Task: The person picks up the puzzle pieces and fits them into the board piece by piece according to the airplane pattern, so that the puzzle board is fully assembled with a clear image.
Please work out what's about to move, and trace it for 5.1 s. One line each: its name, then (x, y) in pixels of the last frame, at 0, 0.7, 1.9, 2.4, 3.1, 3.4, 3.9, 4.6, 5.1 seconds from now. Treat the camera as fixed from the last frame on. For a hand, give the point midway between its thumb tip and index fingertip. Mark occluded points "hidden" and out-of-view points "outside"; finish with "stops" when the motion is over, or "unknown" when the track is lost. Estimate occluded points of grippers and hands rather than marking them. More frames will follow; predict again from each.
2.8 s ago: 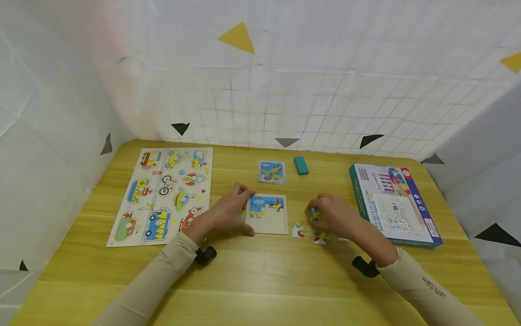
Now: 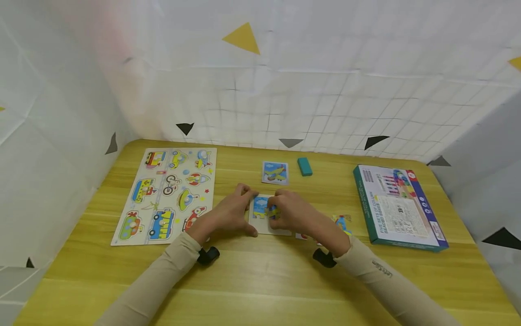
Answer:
right hand: (275, 216) (271, 217) (292, 212) (307, 211) (329, 216) (336, 218) stops

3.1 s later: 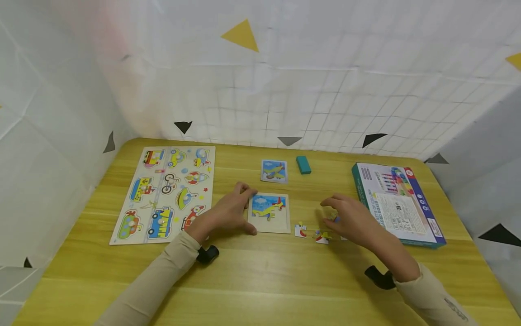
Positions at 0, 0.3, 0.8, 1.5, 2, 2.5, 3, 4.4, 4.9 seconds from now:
mostly blue puzzle piece: (336, 219) (339, 219) (337, 218) (336, 218) (334, 215) (328, 213) (312, 211) (280, 210) (280, 211)
right hand: (327, 214) (335, 216) (335, 218) (335, 219) (333, 216) (326, 213) (309, 211) (283, 211) (279, 212)

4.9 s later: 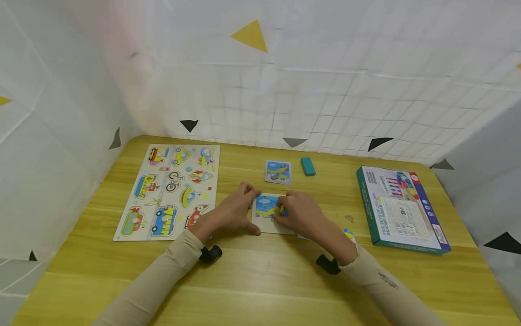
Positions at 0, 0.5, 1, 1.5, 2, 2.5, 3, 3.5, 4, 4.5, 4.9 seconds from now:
white puzzle piece with red patch: (304, 234) (304, 234) (304, 234) (304, 234) (303, 230) (302, 231) (294, 224) (282, 221) (267, 220) (261, 221) (261, 221)
right hand: (283, 213) (285, 216) (285, 215) (302, 217) (304, 233) (306, 233) (296, 227) (282, 224) (270, 226) (263, 227) (262, 226)

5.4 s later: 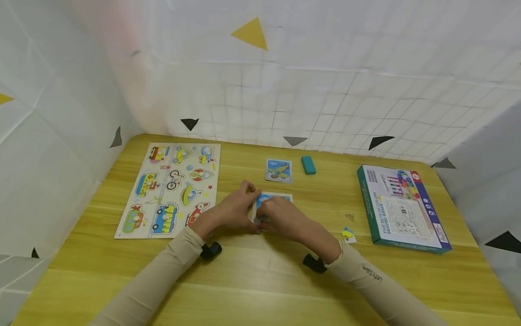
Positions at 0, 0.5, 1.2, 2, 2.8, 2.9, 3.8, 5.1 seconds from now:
red, yellow and white puzzle piece: hidden hidden hidden hidden (325, 236) (325, 237) (323, 234) (297, 226)
right hand: (262, 225) (262, 222) (264, 223) (292, 219) (322, 239) (323, 239) (323, 235) (298, 229)

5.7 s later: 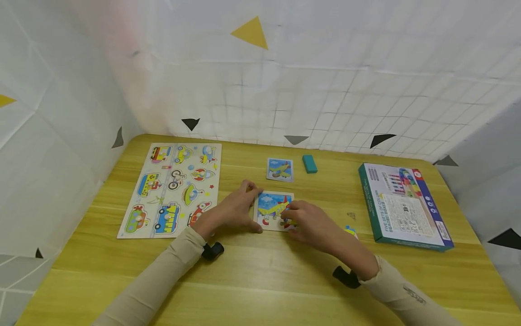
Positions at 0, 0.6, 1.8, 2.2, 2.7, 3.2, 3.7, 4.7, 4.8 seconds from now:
red, yellow and white puzzle piece: (287, 223) (281, 221) (274, 222) stops
right hand: (290, 227) (281, 226) (275, 226) (275, 226) (291, 222) (311, 227) (322, 230) (348, 239) (349, 239)

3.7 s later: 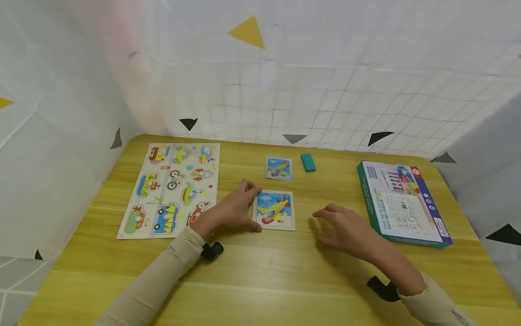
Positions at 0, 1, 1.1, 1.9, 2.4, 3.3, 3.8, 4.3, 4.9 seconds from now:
white puzzle piece with yellow and blue patch: hidden (350, 231) (350, 231) (345, 230) (346, 229) (324, 225) (312, 221) (300, 220) (288, 219)
right hand: (321, 228) (347, 237) (348, 237) (343, 232) (345, 233) (325, 229) (312, 226) (299, 225) (289, 224)

